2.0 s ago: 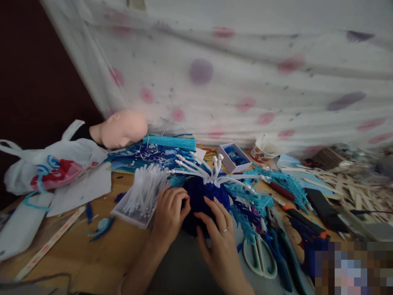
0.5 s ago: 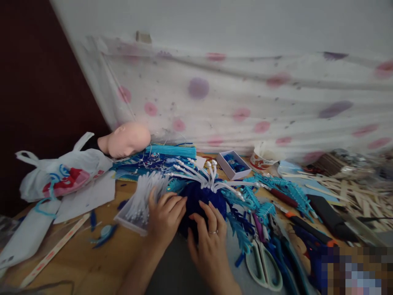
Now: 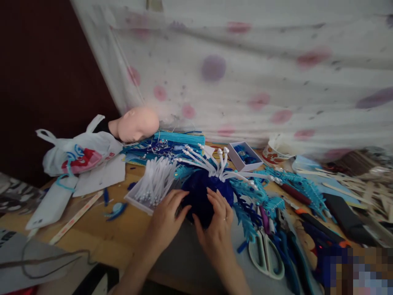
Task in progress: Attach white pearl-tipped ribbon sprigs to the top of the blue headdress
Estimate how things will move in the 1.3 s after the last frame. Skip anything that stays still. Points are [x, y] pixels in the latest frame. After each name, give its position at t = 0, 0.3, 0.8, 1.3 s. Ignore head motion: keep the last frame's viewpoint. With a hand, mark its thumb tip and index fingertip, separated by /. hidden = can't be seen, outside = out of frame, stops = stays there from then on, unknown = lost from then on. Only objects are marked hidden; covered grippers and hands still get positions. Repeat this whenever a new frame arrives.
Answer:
left hand: [184, 198]/[188, 192] [188, 205]/[193, 207] [169, 210]/[181, 223] [209, 237]/[206, 242]
right hand: [201, 212]/[206, 196] [203, 217]/[211, 196] [225, 248]/[232, 226] [227, 261]/[222, 264]

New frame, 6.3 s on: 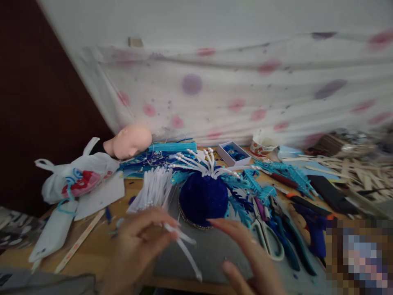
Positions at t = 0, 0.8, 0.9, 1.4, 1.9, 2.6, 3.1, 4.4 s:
white pearl-tipped ribbon sprig: [183, 241] [226, 234] [250, 232] [281, 250] [264, 256] [262, 282] [261, 281] [272, 255]
left hand: [178, 225]/[176, 226] [183, 220]/[177, 208] [183, 217]/[176, 206] [212, 216]/[216, 204] [217, 226]/[223, 215] [221, 231]/[225, 219] [219, 234]/[226, 223] [215, 229]/[222, 211]
right hand: [222, 264]/[216, 233] [229, 243]/[221, 243] [253, 239]/[242, 241] [247, 232]/[247, 225] [240, 231]/[235, 232] [253, 245]/[238, 235] [253, 246]/[243, 242] [240, 236]/[238, 238]

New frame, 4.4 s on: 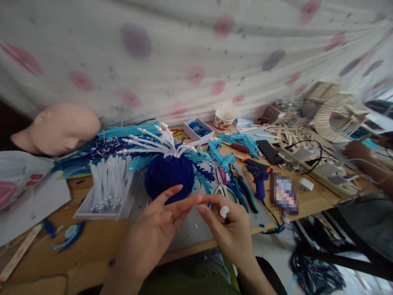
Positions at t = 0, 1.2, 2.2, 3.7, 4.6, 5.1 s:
white pearl-tipped ribbon sprig: [225, 212] [233, 219] [267, 207] [185, 204] [176, 208] [173, 208]
left hand: [172, 208]/[181, 187] [164, 211]/[172, 186] [152, 208]/[166, 186] [177, 209]/[184, 199] [165, 211]/[179, 201] [165, 215]/[168, 216]
right hand: [198, 206]/[197, 207] [203, 202]/[204, 215] [243, 186]/[245, 210] [188, 209]/[190, 218] [178, 211]/[175, 216] [173, 221]/[172, 230]

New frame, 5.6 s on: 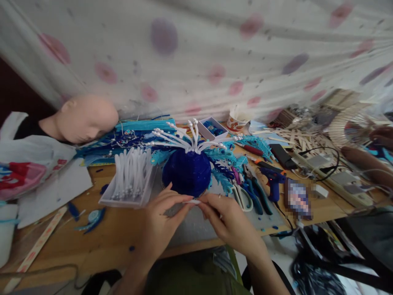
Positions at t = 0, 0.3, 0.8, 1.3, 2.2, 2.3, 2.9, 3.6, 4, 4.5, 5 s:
white pearl-tipped ribbon sprig: [196, 202] [198, 201] [197, 196] [201, 199] [206, 202] [205, 204] [210, 198] [222, 207] [223, 222] [188, 190] [189, 191]
left hand: [191, 201]/[193, 200] [195, 200]/[198, 201] [194, 196]/[197, 202] [202, 203]/[208, 197] [201, 201]/[205, 203] [201, 203]/[202, 205] [190, 187]/[192, 191] [194, 191]/[196, 195] [198, 201]/[198, 196] [201, 193]/[197, 190] [196, 189]/[195, 185]
right hand: [199, 204]/[197, 214] [201, 203]/[200, 216] [201, 200]/[202, 216] [208, 200]/[214, 217] [211, 208]/[209, 215] [211, 210]/[210, 217] [221, 206]/[211, 201] [238, 218]/[237, 216] [243, 238]/[239, 239] [251, 214]/[249, 195] [216, 199]/[206, 189]

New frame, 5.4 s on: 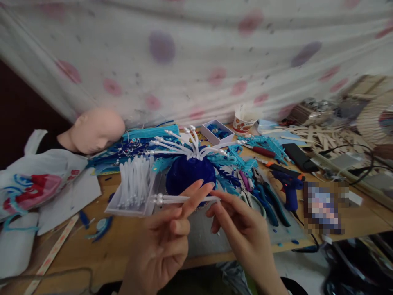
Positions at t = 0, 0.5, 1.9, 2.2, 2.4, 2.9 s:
white pearl-tipped ribbon sprig: [184, 199] [183, 206] [183, 195] [183, 196] [177, 197] [176, 196]
blue hot glue gun: [289, 182] [289, 182] [313, 185] [336, 231] [262, 215] [254, 211]
left hand: [181, 209]/[200, 187] [170, 217]/[189, 184] [198, 193]/[194, 193] [196, 192]/[190, 194] [192, 194]/[190, 197] [191, 195]/[187, 197]
right hand: [215, 205]/[208, 194] [215, 216]/[212, 197] [288, 187]/[286, 193] [292, 226]/[281, 219] [258, 221]/[243, 225] [256, 210]/[237, 218]

